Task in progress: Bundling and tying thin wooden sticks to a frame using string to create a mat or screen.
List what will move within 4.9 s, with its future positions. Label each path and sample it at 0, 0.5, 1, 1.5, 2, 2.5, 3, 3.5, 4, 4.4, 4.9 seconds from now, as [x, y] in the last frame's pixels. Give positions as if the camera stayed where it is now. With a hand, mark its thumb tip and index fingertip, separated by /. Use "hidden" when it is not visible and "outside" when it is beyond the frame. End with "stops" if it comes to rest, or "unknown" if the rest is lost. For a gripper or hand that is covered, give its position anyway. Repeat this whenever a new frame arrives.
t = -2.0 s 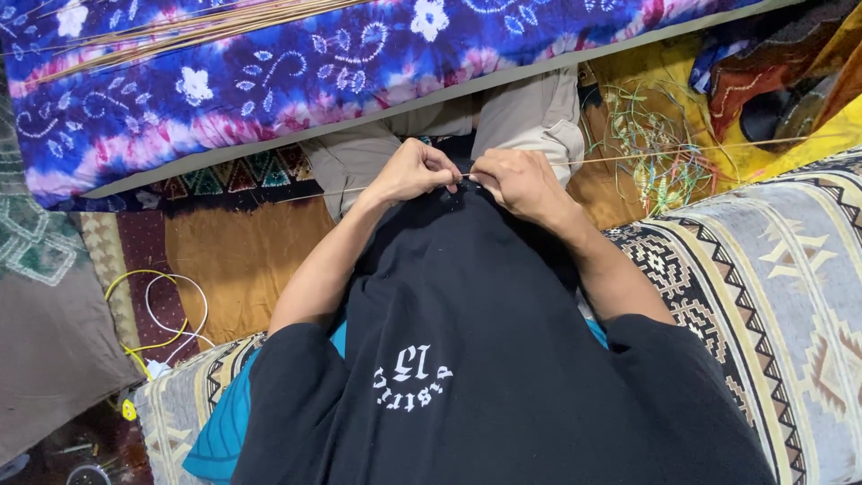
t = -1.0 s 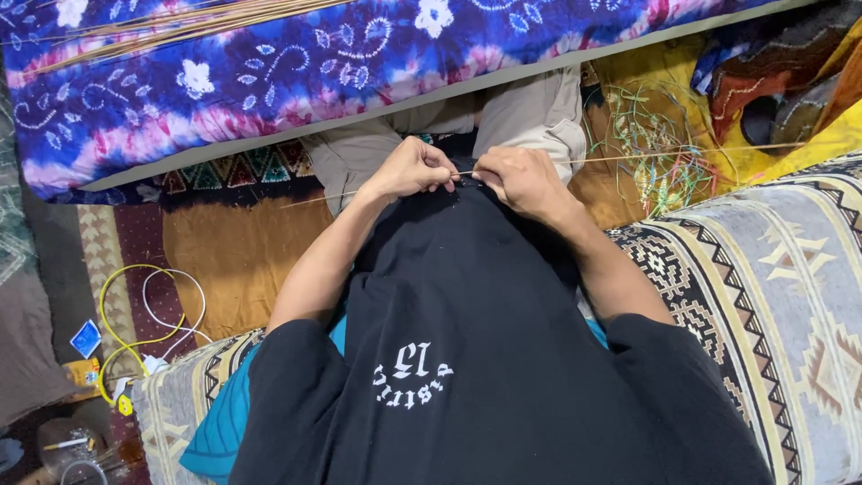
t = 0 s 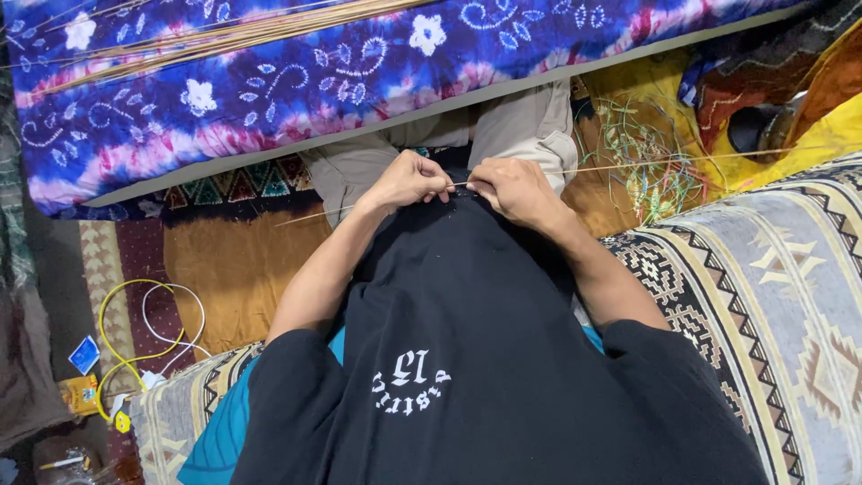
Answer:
left hand: [444, 188]/[451, 190] [451, 192]/[453, 194] [456, 181]/[456, 177] [468, 182]/[456, 171] [450, 190]/[453, 193] [441, 190]/[450, 192] stops

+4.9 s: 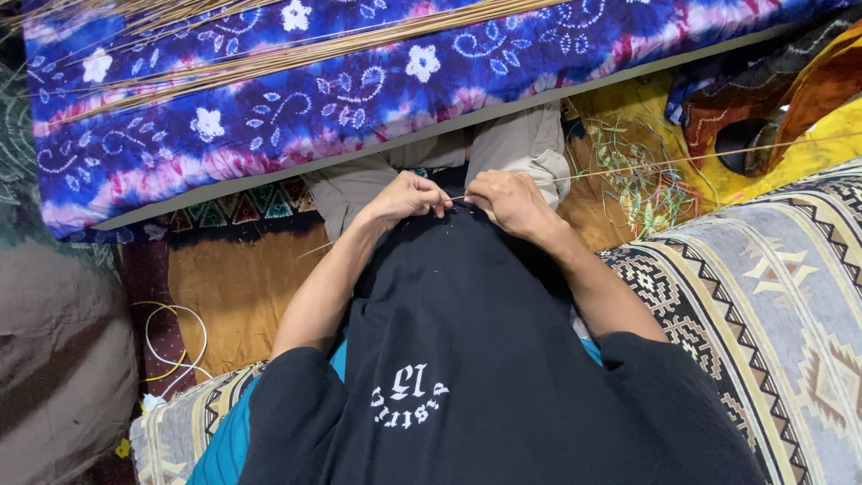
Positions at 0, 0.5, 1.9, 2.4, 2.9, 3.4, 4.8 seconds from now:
thin wooden stick: [558, 179] [556, 180] [525, 148] [520, 149] [504, 108] [455, 27] [382, 42]
left hand: [438, 204]/[450, 203] [438, 204]/[449, 205] [441, 173]/[436, 146] [437, 168]/[436, 153] [420, 126]/[423, 128] [368, 56]/[367, 60] [311, 55]/[310, 52]
right hand: [467, 197]/[477, 200] [467, 196]/[476, 200] [472, 153]/[471, 157] [470, 153]/[470, 155] [458, 116]/[461, 118] [400, 40]/[406, 45] [352, 47]/[352, 47]

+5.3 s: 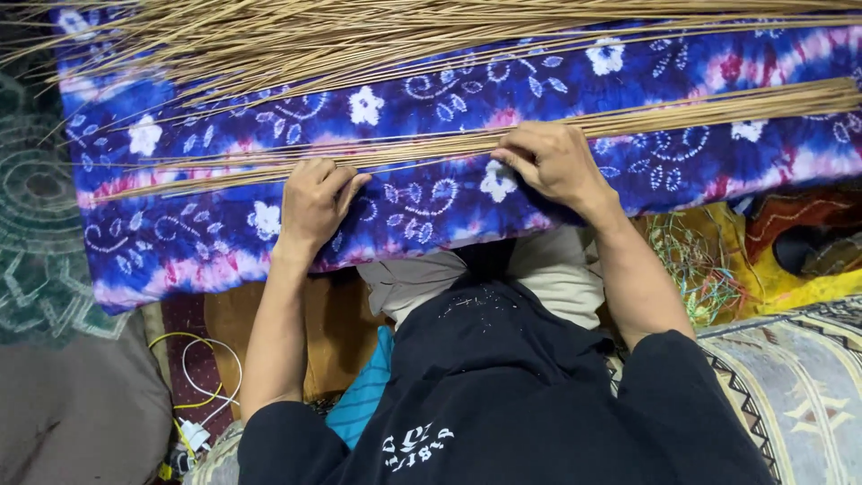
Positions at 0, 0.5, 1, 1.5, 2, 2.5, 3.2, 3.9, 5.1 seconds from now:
small bundle of thin wooden sticks: [471, 140] [488, 144] [550, 149] [567, 150] [571, 154] [531, 147] [480, 146] stops
left hand: [364, 175]/[352, 178] [398, 158]/[395, 141] [642, 198]/[665, 150] [746, 224]/[789, 140] [733, 228]/[765, 147] [685, 150]/[727, 133] [386, 46]/[375, 32] [373, 38]/[368, 32] [398, 33]/[380, 46]
right hand: [497, 151]/[501, 151] [514, 150]/[522, 141] [798, 133]/[816, 127] outside [820, 122]/outside [755, 89]/[807, 68] [502, 35]/[516, 17] outside/[519, 1] [525, 9]/[543, 18]

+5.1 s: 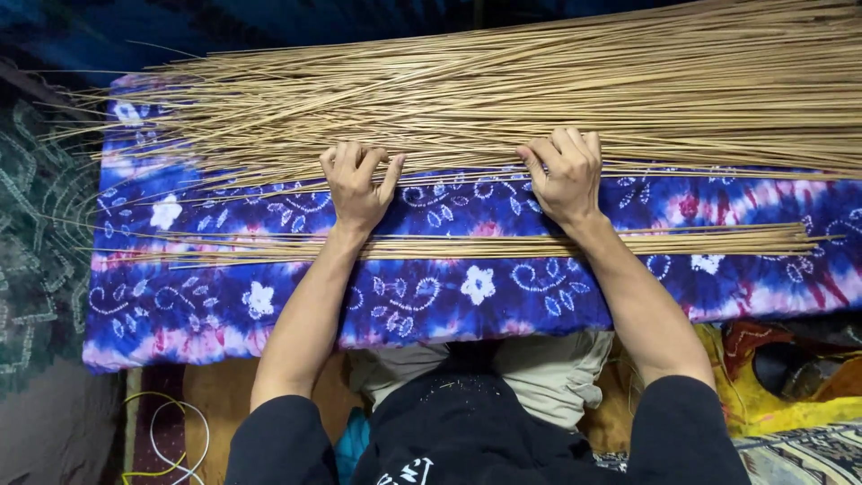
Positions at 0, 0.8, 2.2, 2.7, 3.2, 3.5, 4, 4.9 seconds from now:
left hand: [404, 153]/[388, 161] [376, 158]/[355, 166] [372, 160]/[342, 168] [375, 157]/[345, 177] [375, 152]/[346, 173] [375, 153]/[348, 169] [373, 148]/[347, 157] [368, 142]/[356, 144]
right hand: [514, 145]/[530, 151] [522, 145]/[538, 151] [537, 142]/[551, 151] [541, 139]/[555, 150] [540, 135]/[553, 147] [540, 138]/[553, 150] [537, 135]/[551, 149] [534, 122]/[549, 134]

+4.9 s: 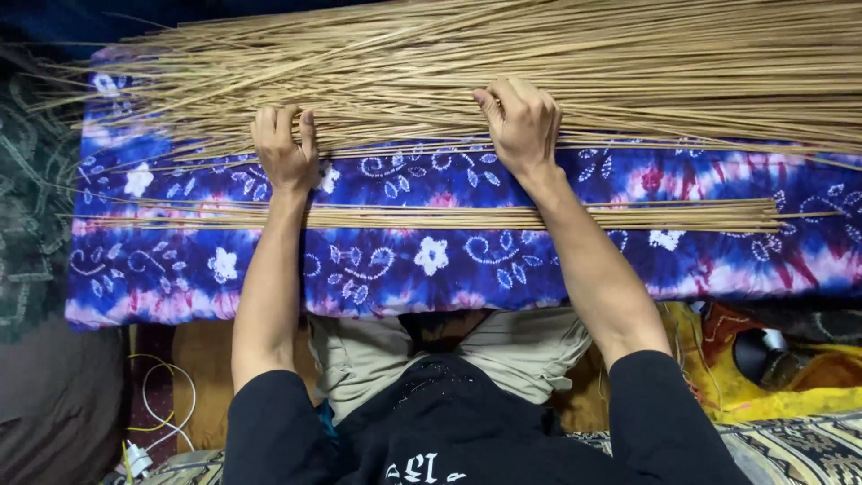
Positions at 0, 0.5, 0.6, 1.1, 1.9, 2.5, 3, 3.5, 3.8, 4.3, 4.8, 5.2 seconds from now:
thin wooden stick: hidden hidden hidden hidden hidden hidden [407, 136] [423, 159] [433, 186] [436, 196] hidden hidden
left hand: [311, 109]/[301, 111] [306, 116]/[295, 122] [310, 118]/[296, 125] [313, 123]/[280, 142] [363, 138]/[339, 133] [368, 138]/[351, 113] [354, 133]/[345, 131] [360, 173]/[352, 157] [390, 193]/[398, 188] [400, 200]/[404, 184] [383, 145]/[382, 144] [378, 132]/[378, 130]
right hand: [474, 86]/[493, 100] [456, 108]/[469, 113] [456, 106]/[471, 113] [465, 110]/[479, 122] [450, 116]/[462, 126] [443, 121]/[454, 127] [445, 121]/[461, 125] [489, 155]/[493, 151] [501, 183]/[507, 180] [505, 193]/[514, 183] [493, 139]/[495, 134] [489, 124]/[492, 124]

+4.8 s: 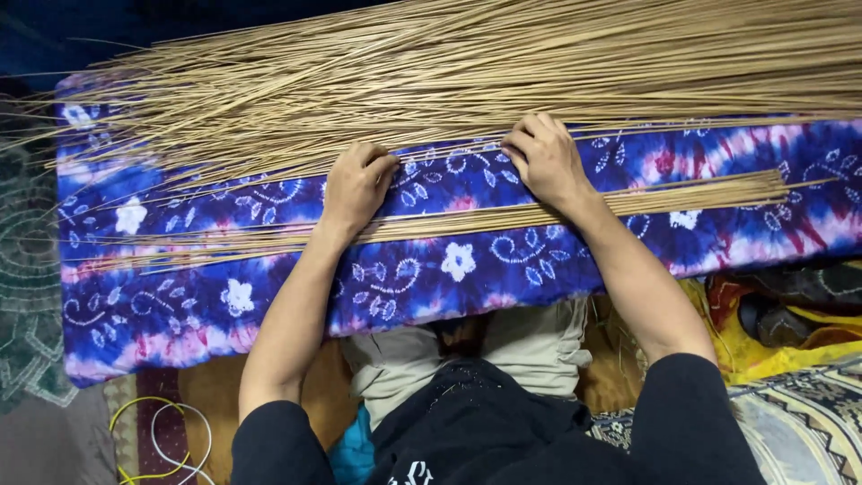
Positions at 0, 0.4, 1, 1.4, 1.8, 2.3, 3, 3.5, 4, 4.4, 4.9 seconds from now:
left hand: [395, 165]/[395, 163] [391, 152]/[391, 151] [394, 149]/[364, 163] [393, 157]/[364, 170] [374, 151]/[344, 166] [380, 155]/[356, 175] [376, 158]/[354, 184] [363, 155]/[340, 183] [307, 130]/[302, 165] [354, 134]/[333, 170] [344, 132]/[330, 172]
right hand: [505, 150]/[507, 145] [504, 137]/[505, 136] [501, 136]/[524, 141] [495, 145]/[524, 150] [507, 137]/[540, 151] [434, 141]/[467, 138] [424, 144]/[458, 145] [408, 159]/[440, 162] [421, 142]/[451, 153] [437, 133]/[462, 143] [430, 131]/[457, 135]

